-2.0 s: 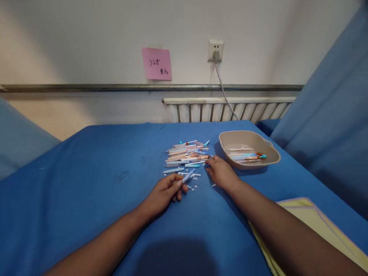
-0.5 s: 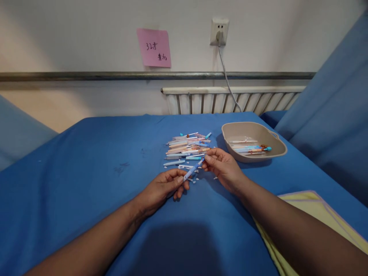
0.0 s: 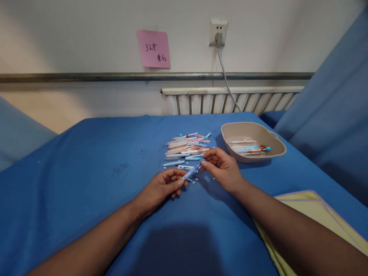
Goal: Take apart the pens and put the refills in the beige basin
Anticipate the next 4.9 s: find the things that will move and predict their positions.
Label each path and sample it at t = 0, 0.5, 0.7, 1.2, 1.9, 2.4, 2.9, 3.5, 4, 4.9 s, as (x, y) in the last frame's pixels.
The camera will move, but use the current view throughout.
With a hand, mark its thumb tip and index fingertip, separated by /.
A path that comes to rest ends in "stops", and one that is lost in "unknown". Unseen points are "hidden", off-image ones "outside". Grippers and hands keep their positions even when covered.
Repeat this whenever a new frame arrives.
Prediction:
blue pen: (192, 172) (192, 174) (192, 173) (195, 169) (253, 122) (250, 134) (247, 136) (243, 143) stops
left hand: (186, 181)/(189, 178) (189, 183)/(190, 180) (189, 183)/(191, 180) (192, 183)/(193, 181) (247, 129)/(242, 131) (243, 137)/(241, 137) (243, 137)/(240, 134) (206, 138)/(205, 138) (170, 164)/(172, 162) (172, 173)/(176, 172)
right hand: (201, 164)/(204, 159) (199, 163)/(205, 162) (200, 162)/(205, 162) (192, 173)/(197, 167) (182, 211)/(185, 202) (187, 202)/(186, 200) (183, 200)/(189, 201) (186, 203)/(186, 199) (200, 168)/(197, 165) (204, 156)/(206, 161)

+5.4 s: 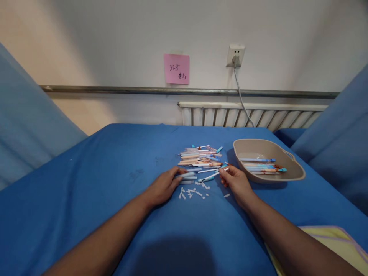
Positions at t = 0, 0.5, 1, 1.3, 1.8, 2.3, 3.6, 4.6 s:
pale blue pen barrel: hidden (178, 161) (180, 164) (182, 164) (186, 172) (189, 175) (189, 175) (195, 170)
left hand: (182, 176)/(186, 174) (178, 164)/(178, 165) (182, 170)/(183, 169) (183, 169)/(182, 170) (196, 178)/(191, 181) (198, 181)/(193, 184) (199, 182)/(193, 185) (193, 170)/(195, 180)
right hand: (219, 168)/(221, 176) (218, 169)/(220, 176) (217, 169)/(220, 176) (217, 169)/(220, 176) (226, 164)/(223, 169) (225, 165)/(223, 170) (219, 171)/(219, 174) (225, 167)/(223, 169)

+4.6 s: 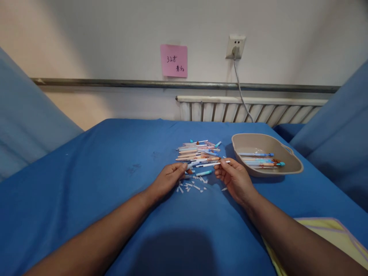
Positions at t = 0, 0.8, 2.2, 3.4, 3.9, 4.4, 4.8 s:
white pen refill: (214, 164) (212, 168) (203, 179) (202, 179) hidden hidden hidden
light blue and turquoise pen: (186, 176) (191, 179) (185, 169) (188, 173) (203, 192) (205, 190) (184, 158)
left hand: (189, 164)/(192, 174) (192, 186)/(193, 186) (195, 176)/(190, 178) (190, 176)/(191, 182) (205, 194)/(206, 200) (205, 194)/(208, 194) (186, 165)/(187, 162)
right hand: (222, 161)/(220, 163) (217, 163)/(217, 169) (205, 180)/(207, 180) (207, 182)/(199, 178) (208, 173)/(203, 179) (226, 161)/(209, 166) (210, 179)/(202, 173)

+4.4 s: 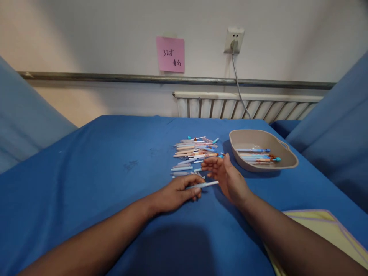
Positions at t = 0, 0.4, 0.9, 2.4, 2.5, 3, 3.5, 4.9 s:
light blue and turquoise pen: (202, 186) (181, 154) (191, 163) (196, 177) (196, 177) (198, 180) (193, 187) (197, 170)
left hand: (202, 189)/(205, 190) (183, 161)/(184, 158) (189, 168)/(192, 166) (194, 180)/(201, 180) (195, 181)/(202, 181) (197, 183)/(202, 184) (196, 189)/(198, 191) (194, 176)/(192, 177)
right hand: (223, 156)/(206, 162) (207, 175)/(200, 169) (209, 168)/(206, 167) (206, 178)/(199, 177) (206, 178)/(200, 178) (201, 182)/(204, 184) (198, 185)/(202, 192) (223, 169)/(220, 165)

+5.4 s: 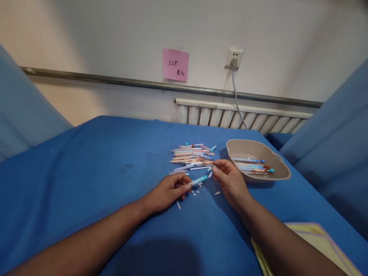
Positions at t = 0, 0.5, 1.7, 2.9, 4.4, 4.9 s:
light blue and turquoise pen: (198, 181) (199, 179) (200, 181) (263, 150) (252, 162) (252, 162)
left hand: (194, 187)/(192, 188) (194, 186)/(192, 189) (194, 187)/(193, 187) (253, 151)/(251, 151) (167, 165)/(168, 164) (178, 183)/(181, 181)
right hand: (214, 168)/(215, 164) (212, 169)/(215, 166) (208, 171)/(214, 177) (192, 193)/(194, 192) (213, 169)/(211, 167) (212, 174)/(208, 167)

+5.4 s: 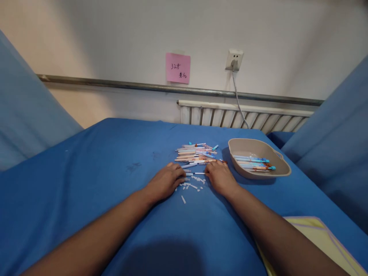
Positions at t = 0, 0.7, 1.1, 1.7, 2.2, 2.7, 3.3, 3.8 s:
white pen refill: (200, 173) (203, 166) (206, 170) (209, 167) (205, 171) (206, 170) (203, 173) (207, 170)
blue pen barrel: hidden hidden hidden (181, 164) (186, 167) stops
left hand: (186, 180)/(186, 180) (175, 161)/(177, 161) (178, 163)/(180, 164) (183, 164)/(182, 165) (186, 168)/(184, 170) (187, 169)/(186, 172) (190, 171)/(189, 173) (186, 166)/(190, 166)
right hand: (207, 173)/(206, 173) (210, 172)/(208, 172) (210, 169)/(208, 171) (209, 165)/(209, 169) (207, 168)/(207, 172) (208, 168)/(208, 172) (203, 173)/(203, 175) (207, 168)/(208, 172)

